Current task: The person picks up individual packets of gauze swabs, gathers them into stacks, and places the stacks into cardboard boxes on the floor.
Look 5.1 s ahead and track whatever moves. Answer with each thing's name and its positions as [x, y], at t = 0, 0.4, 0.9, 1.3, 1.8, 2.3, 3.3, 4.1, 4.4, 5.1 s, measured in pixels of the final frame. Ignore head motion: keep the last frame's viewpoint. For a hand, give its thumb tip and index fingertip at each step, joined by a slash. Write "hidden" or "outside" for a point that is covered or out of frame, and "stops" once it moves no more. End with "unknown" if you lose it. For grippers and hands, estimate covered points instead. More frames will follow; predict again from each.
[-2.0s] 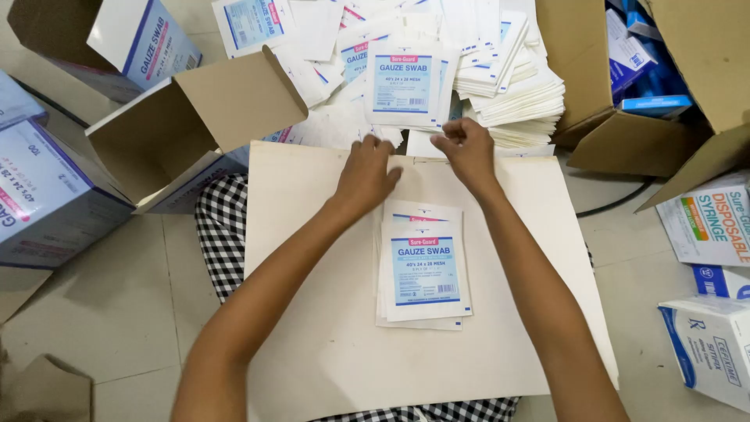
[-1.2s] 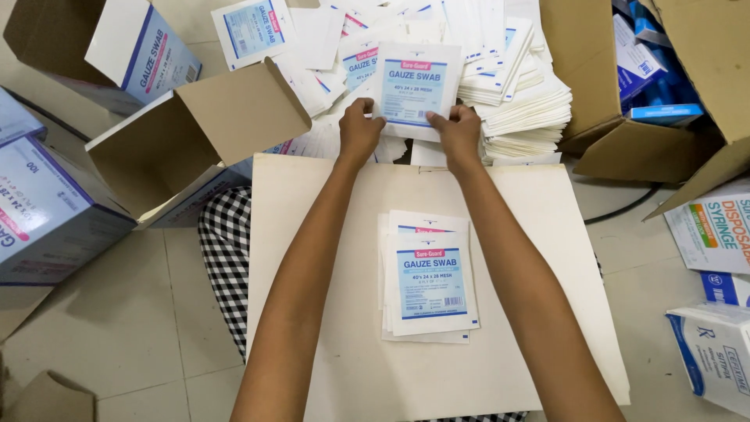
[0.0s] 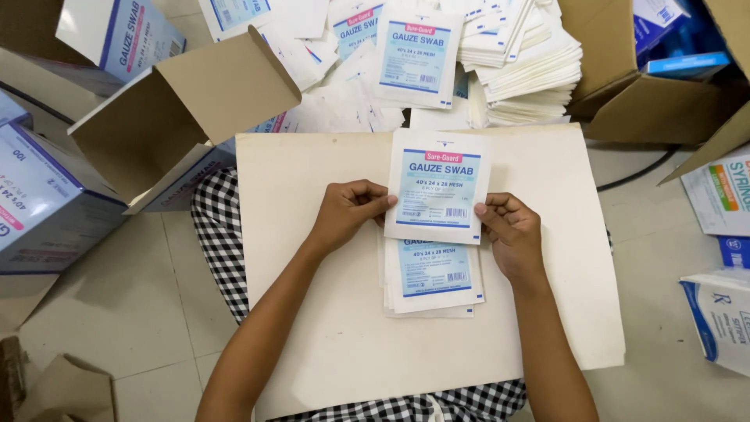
stack of gauze swab packets: [434, 268] [434, 268] [434, 268] [434, 268] [434, 268] [424, 276] [443, 251] [439, 287] [433, 280] [14, 200]
gauze swab packet: [438, 186] [435, 190] [432, 195] [435, 203] [432, 241] [427, 244] [440, 259] hidden hidden hidden
left hand: [393, 199]/[393, 199] [390, 205]/[389, 205] [386, 210]/[385, 205] [389, 214]/[389, 212] [394, 263]/[382, 259] [386, 265]/[379, 244] [389, 270]/[377, 222] [398, 292]/[409, 260] [385, 287]/[397, 261] [139, 200]/[105, 173]
right hand: [480, 206]/[479, 201] [479, 210]/[478, 205] [475, 226]/[475, 208] [480, 219]/[475, 213] [467, 246]/[476, 236] [454, 250]/[465, 230] [457, 276]/[476, 236] [444, 295]/[456, 277] [448, 277]/[457, 262] [236, 149]/[204, 139]

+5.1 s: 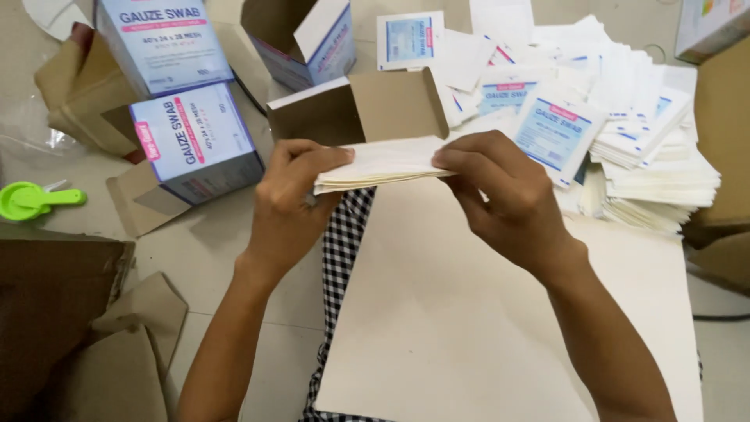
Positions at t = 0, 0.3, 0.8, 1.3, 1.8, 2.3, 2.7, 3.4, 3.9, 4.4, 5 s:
stack of gauze swab packets: [382, 165] [313, 111] [307, 107] [308, 137] [328, 144] [337, 152] [342, 157] [339, 171] stops
gauze swab packet: [553, 135] [553, 135] [553, 135] [553, 135] [553, 135] [553, 135] [553, 135] [563, 138] [575, 144] [630, 160] [544, 290]
large cream board: [510, 322] [510, 322] [510, 322] [510, 322] [510, 322] [510, 322] [510, 322] [510, 322] [515, 313] [531, 312] [531, 312]
left hand: [344, 183]/[345, 156] [297, 145]/[293, 118] [287, 160]/[288, 129] [292, 171]/[290, 148] [303, 156]/[311, 150] [310, 170]/[317, 172] [321, 171]/[317, 176] [395, 188]/[380, 164] [384, 281]/[350, 227] [495, 265]/[494, 233] [484, 291]/[480, 268]
right hand: [449, 173]/[442, 159] [377, 121]/[372, 111] [369, 128]/[351, 119] [368, 141]/[356, 136] [371, 139]/[364, 139] [368, 148]/[370, 154] [369, 149]/[367, 155] [567, 166]/[597, 163] [576, 173]/[592, 172] [631, 193]/[641, 192] [556, 322]/[561, 310]

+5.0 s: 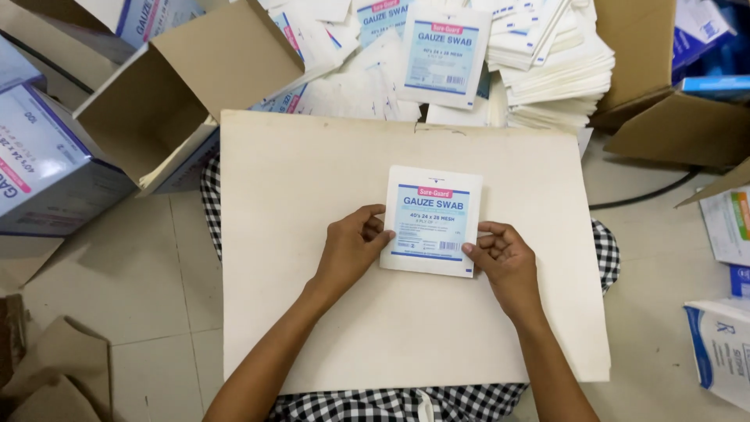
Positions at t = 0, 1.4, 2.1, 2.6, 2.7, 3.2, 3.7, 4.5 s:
gauze swab packet: [430, 222] [421, 234] stops
gauze swab packet: [442, 56] [442, 56] [442, 56] [440, 58] [435, 57] [463, 116] [445, 188] [445, 189]
left hand: [390, 234]/[384, 211] [386, 246]/[379, 225] [391, 258]/[390, 234] [401, 138]/[397, 107] [406, 128]/[398, 97] [403, 167]/[385, 127] [401, 207]/[401, 199] [399, 209]/[400, 200]
right hand: [466, 244]/[471, 230] [461, 258]/[473, 242] [465, 235]/[478, 220] [459, 85]/[483, 78] [452, 85]/[483, 74] [488, 158]/[495, 140] [480, 221]/[481, 210] [480, 223]/[481, 212]

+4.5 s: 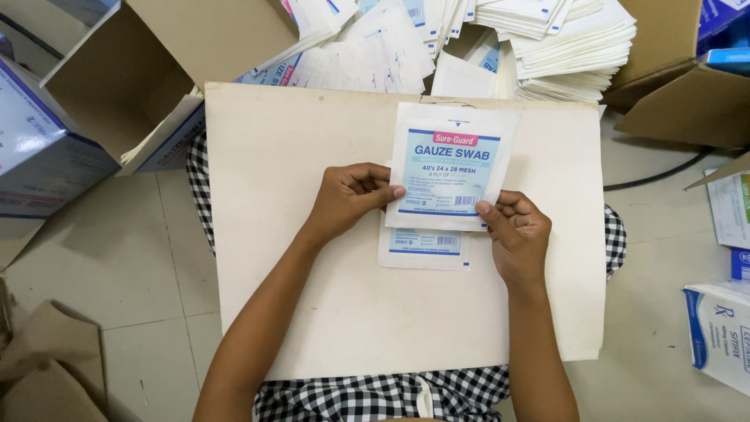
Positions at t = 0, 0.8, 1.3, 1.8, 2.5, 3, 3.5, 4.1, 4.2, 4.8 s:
gauze swab packet: [449, 169] [433, 214] [424, 220] stops
gauze swab packet: hidden hidden hidden hidden [404, 43] [449, 34] [570, 51] [425, 227] [421, 222] [423, 216]
left hand: [399, 190]/[400, 180] [388, 222]/[379, 220] [383, 220]/[371, 231] [391, 213]/[378, 213] [393, 201]/[391, 188] [389, 194]/[387, 181] [382, 191]/[381, 168] [392, 225]/[397, 201] [389, 221]/[394, 200] [387, 219]/[389, 202]
right hand: [484, 204]/[486, 193] [466, 239]/[476, 231] [459, 246]/[474, 231] [459, 123]/[472, 117] [459, 50]/[464, 54] [505, 59]/[526, 47] [667, 71]/[687, 65] [499, 188]/[505, 170] [495, 195]/[504, 170] [479, 214]/[495, 187]

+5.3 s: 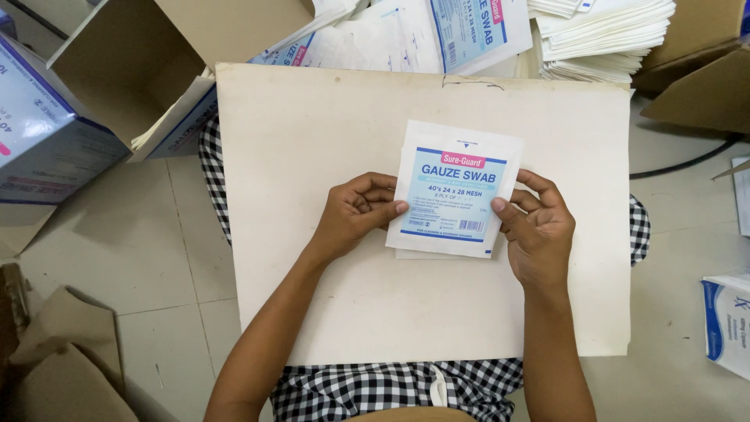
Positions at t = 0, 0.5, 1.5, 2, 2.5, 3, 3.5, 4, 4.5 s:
gauze swab packet: [455, 191] [450, 196] [438, 230] stops
gauze swab packet: [475, 23] [475, 23] [475, 23] [473, 1] [487, 142] [460, 174] [488, 181] [496, 179] [429, 171]
left hand: [402, 204]/[403, 188] [406, 208]/[403, 197] [406, 221]/[393, 214] [406, 229]/[388, 190] [401, 210]/[404, 172] [400, 206]/[405, 184] [446, 265]/[446, 237] [423, 232]/[422, 203] [395, 225]/[399, 198]
right hand: [497, 199]/[514, 173] [496, 202]/[513, 179] [502, 164]/[523, 149] [494, 37]/[491, 29] [553, 151]/[546, 122] [503, 198]/[521, 173] [484, 213]/[489, 191] [497, 209]/[500, 193] [459, 217]/[476, 176]

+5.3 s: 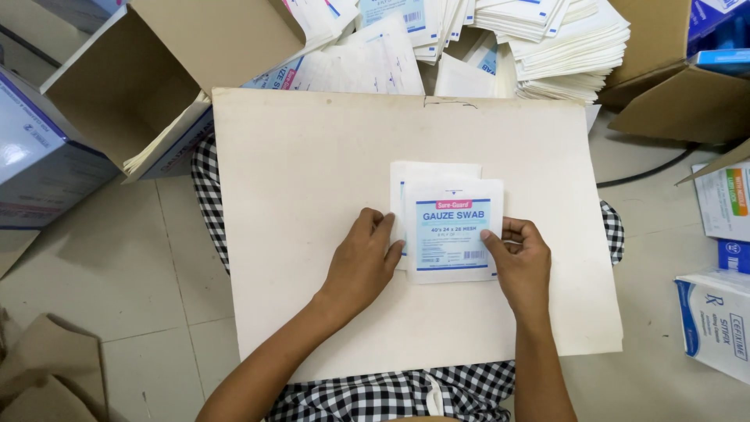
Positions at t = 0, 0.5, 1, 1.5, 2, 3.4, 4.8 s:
gauze swab packet: [454, 231] [449, 231] [449, 224] [453, 213] [432, 216] [433, 206] [433, 206]
gauze swab packet: hidden hidden hidden hidden [462, 85] [456, 38] [459, 180]
left hand: [400, 244]/[387, 216] [400, 245]/[385, 213] [400, 244]/[384, 214] [399, 242]/[385, 213] [406, 245]/[388, 208] [405, 224]/[407, 191] [389, 207]/[394, 188]
right hand: [486, 231]/[496, 224] [483, 228]/[495, 221] [483, 215]/[494, 204] [488, 210]/[500, 198] [463, 215]/[482, 205] outside [551, 191]/[544, 166]

